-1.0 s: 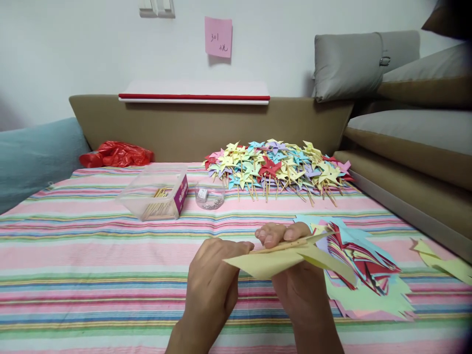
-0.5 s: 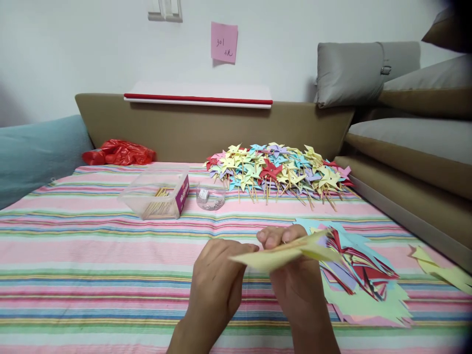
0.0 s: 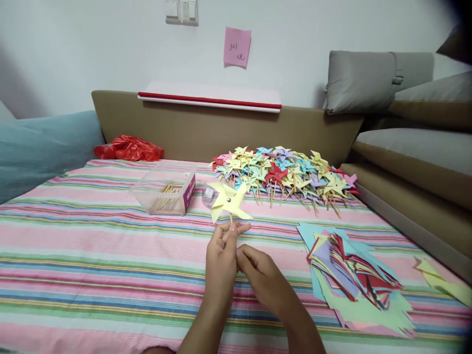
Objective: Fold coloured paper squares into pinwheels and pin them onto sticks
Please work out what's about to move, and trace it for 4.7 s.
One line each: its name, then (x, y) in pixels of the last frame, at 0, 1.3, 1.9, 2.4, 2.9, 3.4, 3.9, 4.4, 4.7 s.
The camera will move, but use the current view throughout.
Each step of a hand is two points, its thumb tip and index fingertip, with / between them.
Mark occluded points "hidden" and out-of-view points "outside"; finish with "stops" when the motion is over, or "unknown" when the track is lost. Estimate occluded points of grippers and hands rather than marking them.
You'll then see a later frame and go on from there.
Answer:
light blue pinwheel paper: hidden hidden hidden hidden (360, 252) (369, 245) (316, 223) (247, 226) (244, 221)
left hand: (238, 222)/(241, 226) (262, 233)/(267, 243) (278, 250)/(279, 257) (277, 250)/(280, 258) (275, 252)/(279, 258) (276, 252)/(278, 258) (263, 234)/(265, 232) (246, 222)/(247, 234) (243, 220)/(244, 218)
right hand: (235, 248)/(237, 270) (375, 191)/(371, 201) (361, 256)/(354, 247) (356, 257)/(354, 259) (351, 255)/(345, 242) (377, 244)/(372, 242) (317, 212)/(310, 205) (260, 217)/(263, 209) (266, 246)/(262, 234)

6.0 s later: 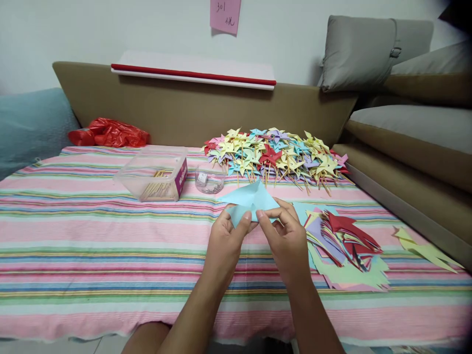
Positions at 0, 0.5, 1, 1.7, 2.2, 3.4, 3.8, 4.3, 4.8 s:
light blue pinwheel paper: (250, 203) (249, 205) (259, 214) (262, 207) (250, 206) (250, 207) (251, 204) (255, 209) (269, 217)
left hand: (255, 210)/(253, 205) (255, 209)/(252, 206) (261, 220)/(256, 208) (264, 217)/(256, 216) (250, 208)/(246, 215) (254, 211)/(246, 217) (254, 212)/(246, 215) (256, 213)/(251, 222) (262, 218)/(260, 221)
right hand: (260, 213)/(260, 219) (258, 214)/(258, 220) (271, 218)/(268, 210) (266, 207)/(263, 205) (264, 208)/(260, 203) (257, 214)/(258, 218) (255, 213)/(259, 220) (274, 210)/(286, 198) (267, 219)/(263, 213)

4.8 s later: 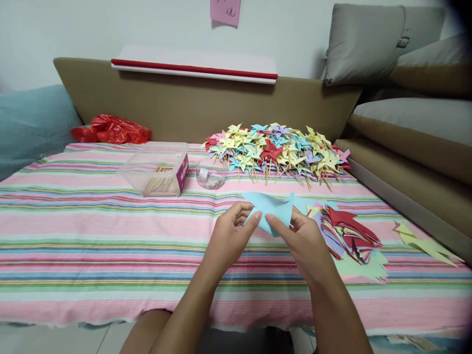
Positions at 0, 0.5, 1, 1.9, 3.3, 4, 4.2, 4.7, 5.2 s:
light blue pinwheel paper: (268, 210) (269, 206) (262, 205) (253, 202) (252, 201) (251, 201) (255, 202) (271, 216) (275, 200)
left hand: (261, 211)/(259, 214) (255, 212)/(257, 203) (252, 211)/(252, 210) (248, 202)/(249, 207) (252, 204)/(249, 210) (252, 203)/(245, 213) (253, 204)/(245, 217) (266, 219)/(249, 231) (269, 217)/(261, 210)
right hand: (267, 213)/(263, 207) (269, 208)/(267, 208) (262, 209)/(255, 209) (255, 204)/(252, 200) (257, 207)/(259, 213) (268, 203)/(289, 197) (286, 202)/(303, 187) (268, 222)/(263, 216) (277, 202)/(278, 207)

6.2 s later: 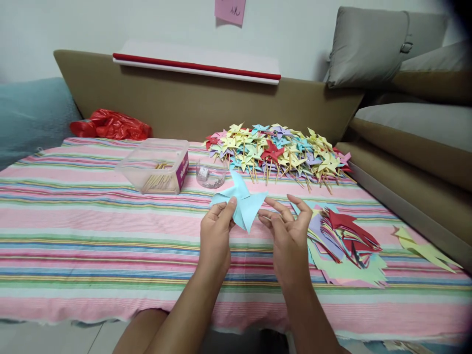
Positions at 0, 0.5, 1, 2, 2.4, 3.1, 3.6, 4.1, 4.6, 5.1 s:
light blue pinwheel paper: (240, 201) (242, 203) (250, 204) (252, 205) (249, 205) (120, 162) (84, 177) (66, 180) (109, 174) (175, 176)
left hand: (241, 198)/(238, 207) (243, 198)/(239, 210) (254, 204)/(249, 213) (257, 207)/(250, 214) (252, 204)/(246, 217) (121, 155)/(126, 165) (76, 174)/(85, 182) (57, 179)/(73, 186) (105, 171)/(113, 180) (175, 173)/(178, 181)
right hand: (272, 209)/(282, 198) (256, 219)/(253, 220) (262, 209)/(261, 214) (257, 210)/(262, 215) (258, 221)/(261, 220) (240, 194)/(242, 197) (207, 178)/(213, 177) (210, 184)/(214, 182) (241, 190)/(242, 194) (259, 232)/(257, 212)

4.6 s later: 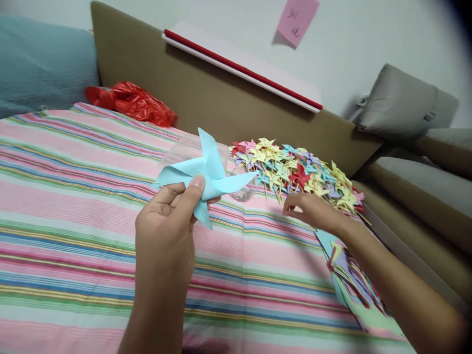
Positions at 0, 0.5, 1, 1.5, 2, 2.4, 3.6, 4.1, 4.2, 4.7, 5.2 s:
light blue pinwheel paper: (206, 179) (284, 200) (315, 215) (312, 220) (344, 243) (351, 248) (351, 254) (352, 257) (352, 257) (355, 258) (349, 262)
small metal pin: hidden hidden (297, 246) (320, 250) (360, 277) (353, 272) (351, 265) (351, 262) (352, 262) hidden hidden
left hand: (207, 176)/(204, 187) (294, 199)/(279, 204) (323, 216)/(305, 218) (320, 221)/(301, 225) (337, 246)/(328, 255) (353, 253)/(332, 263) (357, 262)/(342, 275) (356, 265)/(343, 268) (357, 265)/(344, 268) (354, 265)/(347, 264) (345, 263)/(345, 263)
right hand: (283, 211)/(283, 215) (302, 261)/(297, 238) (301, 246)/(298, 244) (327, 256)/(321, 256) (366, 281)/(369, 283) (358, 272)/(356, 274) (357, 268)/(353, 270) (359, 267)/(350, 265) (360, 267)/(350, 265) (364, 265)/(359, 248) (354, 267)/(346, 250)

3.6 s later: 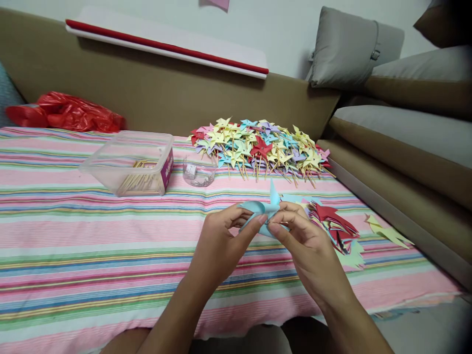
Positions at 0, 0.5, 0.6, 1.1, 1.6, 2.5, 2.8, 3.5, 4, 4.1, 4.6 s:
light blue pinwheel paper: (265, 212) (268, 215) (268, 215) (271, 214) (269, 219) (268, 223) (269, 223) (270, 224) (269, 224) (269, 224) (273, 235)
left hand: (266, 218)/(256, 234) (267, 220)/(262, 227) (268, 221)/(264, 226) (268, 221)/(267, 222) (264, 222)/(267, 222) (257, 228)/(266, 222) (254, 230)/(265, 223) (254, 230)/(265, 223) (253, 231)/(266, 223) (254, 229)/(266, 223) (239, 237)/(272, 230)
right hand: (270, 223)/(269, 226) (273, 222)/(271, 223) (273, 222)/(271, 222) (274, 219)/(279, 204) (270, 223)/(269, 210) (268, 222)/(265, 214) (268, 222)/(265, 216) (268, 222)/(264, 217) (269, 222)/(267, 218) (270, 221)/(268, 219) (280, 228)/(281, 227)

